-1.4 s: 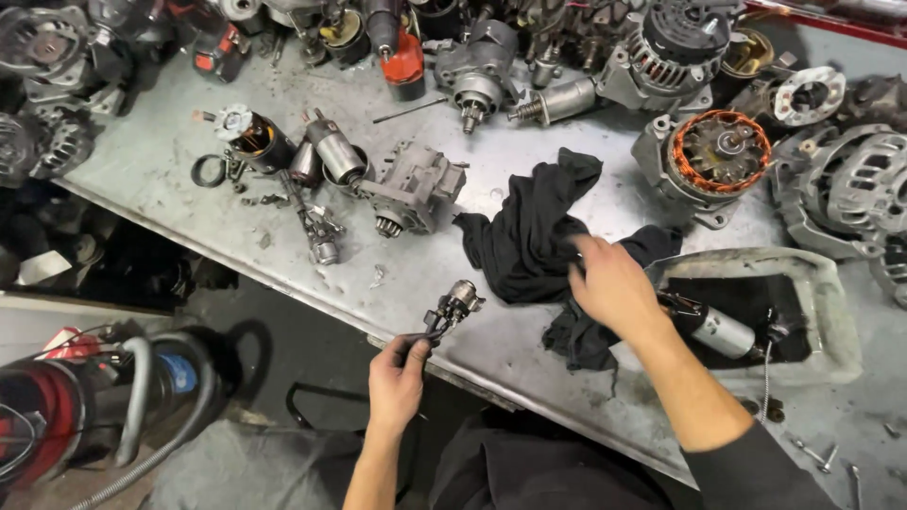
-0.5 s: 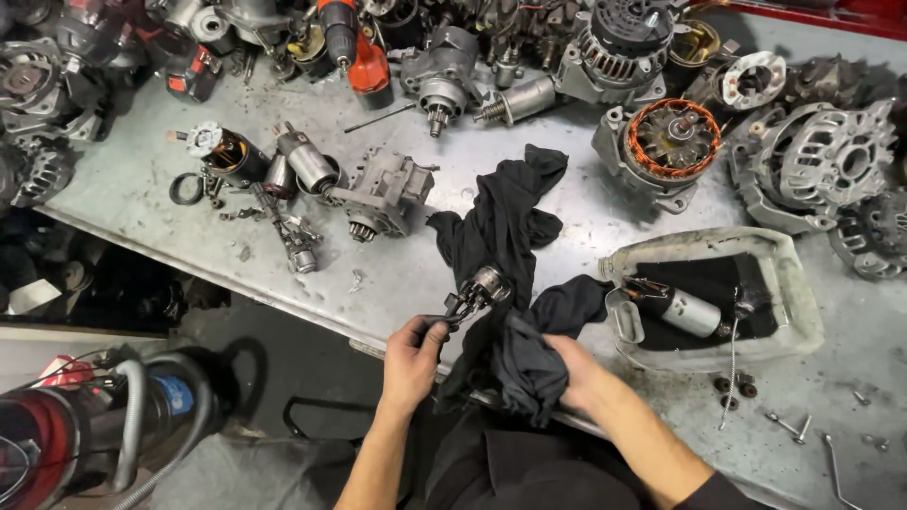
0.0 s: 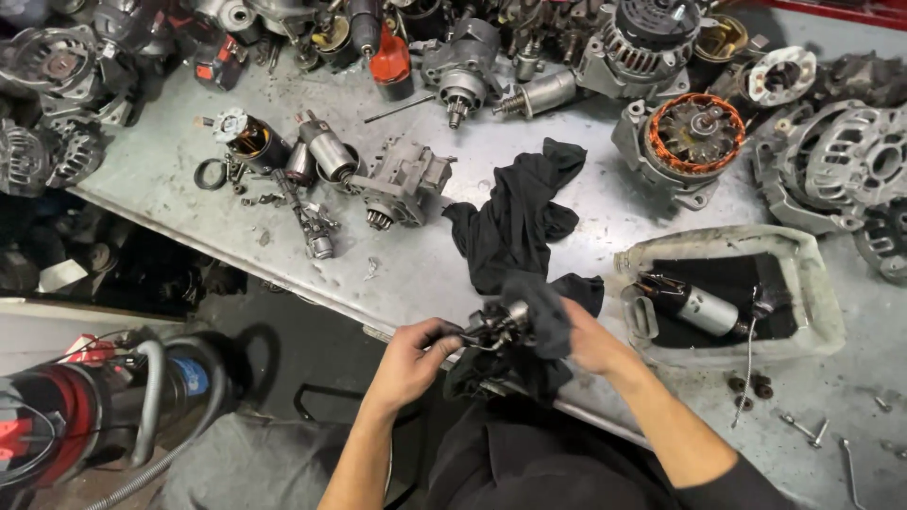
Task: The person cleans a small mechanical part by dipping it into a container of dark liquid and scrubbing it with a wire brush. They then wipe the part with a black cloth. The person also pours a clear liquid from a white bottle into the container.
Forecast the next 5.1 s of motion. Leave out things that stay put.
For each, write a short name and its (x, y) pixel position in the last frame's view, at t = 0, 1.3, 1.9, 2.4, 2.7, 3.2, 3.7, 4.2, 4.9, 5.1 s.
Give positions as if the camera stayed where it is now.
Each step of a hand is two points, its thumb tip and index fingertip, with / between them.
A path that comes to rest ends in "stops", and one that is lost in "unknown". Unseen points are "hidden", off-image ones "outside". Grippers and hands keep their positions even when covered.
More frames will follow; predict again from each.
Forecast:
small metal solenoid with wires: (499, 324) (537, 331) (561, 294) (570, 290) (557, 302) (581, 314) (543, 298) (541, 297) (552, 305) (545, 306)
dark grey cloth: (530, 337) (545, 327) (544, 330) (549, 328) (557, 328) (577, 339) (559, 337) stops
left hand: (456, 337)/(458, 335) (490, 318)/(485, 315) (512, 362)/(506, 326) (511, 347)/(518, 326) (564, 342)/(542, 300) (542, 341)/(551, 321) (544, 326)/(541, 295) (537, 328)/(543, 317) (537, 309)/(544, 320) (529, 298)/(544, 303)
right hand: (550, 334)/(536, 300) (564, 318)/(538, 307) (591, 307)/(563, 286) (599, 307)/(575, 292) (569, 330)/(562, 298) (619, 315)/(594, 298) (568, 350)/(568, 322) (571, 354)/(572, 344) (570, 363)/(577, 330) (575, 369)/(573, 349)

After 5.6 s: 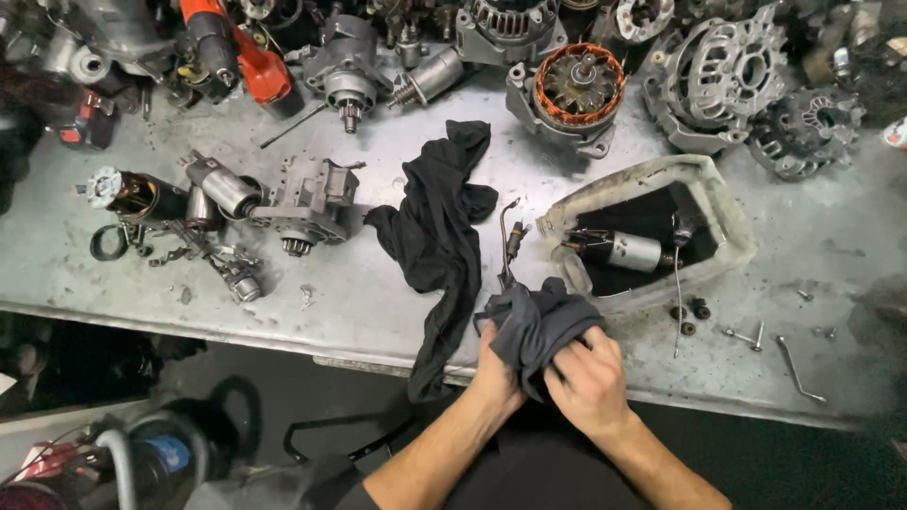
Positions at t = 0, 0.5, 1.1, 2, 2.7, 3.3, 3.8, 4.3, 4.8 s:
small metal solenoid with wires: (510, 297) (522, 331) (505, 299) (503, 351) (475, 320) (472, 324) (478, 312) (449, 354) (463, 353)
dark grey cloth: (539, 326) (563, 342) (542, 327) (566, 344) (505, 339) (493, 338) (508, 325) (514, 323) (506, 324)
left hand: (517, 308)/(534, 301) (473, 293)/(539, 294) (501, 304)/(528, 293) (484, 315)/(497, 326) (462, 331)/(478, 330) (452, 326)/(474, 330) (492, 333)/(488, 305) (463, 319)/(458, 326) (453, 303)/(469, 314)
right hand: (547, 364)/(546, 346) (595, 361)/(588, 337) (552, 379)/(557, 367) (619, 349)/(608, 318) (516, 365)/(507, 350) (516, 375)/(523, 365) (517, 362)/(516, 351) (555, 332)/(543, 317) (519, 402)/(530, 385)

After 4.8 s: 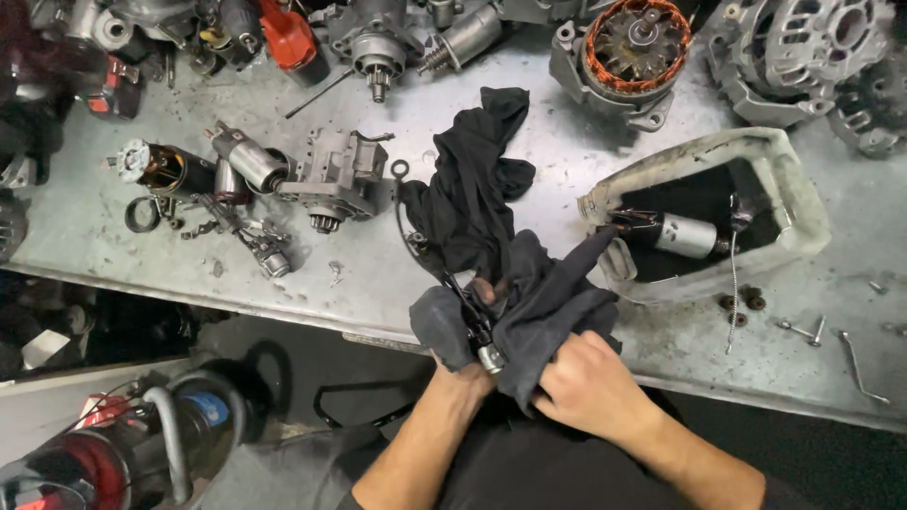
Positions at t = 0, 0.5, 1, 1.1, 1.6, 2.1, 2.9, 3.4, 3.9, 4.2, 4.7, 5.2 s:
small metal solenoid with wires: (483, 344) (494, 335) (511, 325) (517, 324) (513, 329) (487, 302) (521, 328) (499, 318) (486, 302) (504, 323) (492, 332) (516, 336)
dark grey cloth: (530, 315) (509, 309) (513, 308) (519, 308) (521, 308) (518, 304) (527, 311) (523, 310) (528, 301) (555, 323) (556, 313) (551, 317)
left hand: (473, 293)/(490, 304) (479, 305)/(487, 310) (464, 306)/(477, 302) (445, 335)/(457, 329) (459, 303)/(475, 283) (467, 310)/(478, 276) (474, 301)/(491, 283) (472, 306)/(488, 283) (500, 294)/(491, 280) (464, 287)/(489, 284) (463, 286)/(499, 289) (477, 310)/(532, 308)
right hand: (544, 395)/(555, 378) (529, 380)/(529, 355) (535, 358)/(531, 335) (539, 357)/(537, 332) (547, 356)/(550, 327) (552, 359)/(555, 351) (574, 372)/(581, 357) (561, 367)/(562, 333) (556, 362)/(563, 353) (604, 337)/(593, 308) (574, 368)/(575, 340) (570, 364)/(566, 355)

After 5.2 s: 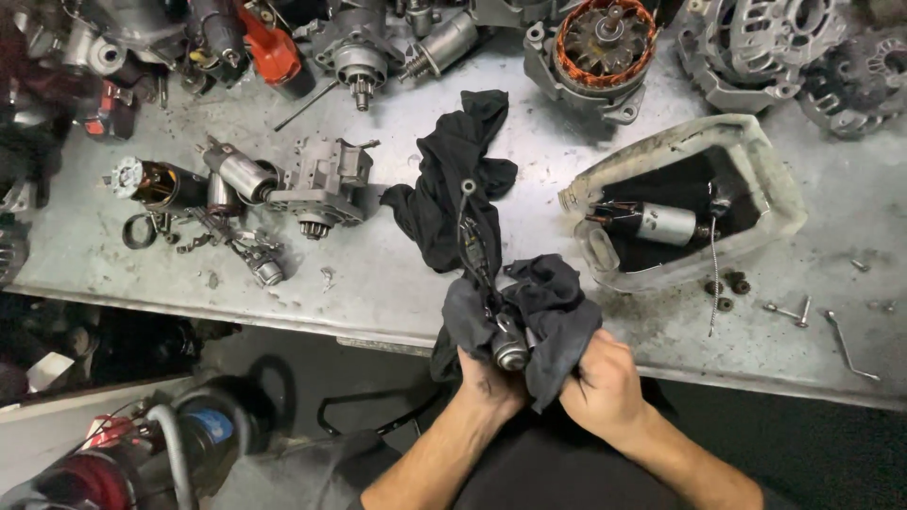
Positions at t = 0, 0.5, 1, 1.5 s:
small metal solenoid with wires: (506, 337) (458, 319) (553, 333) (590, 324)
dark grey cloth: (539, 317) (517, 316) (537, 310) (557, 320)
left hand: (467, 312)/(522, 309) (430, 288)/(456, 293) (517, 306)/(529, 300) (557, 330)/(556, 320)
right hand: (558, 362)/(554, 354) (575, 349)/(574, 330) (537, 367)/(562, 306) (613, 335)/(613, 306)

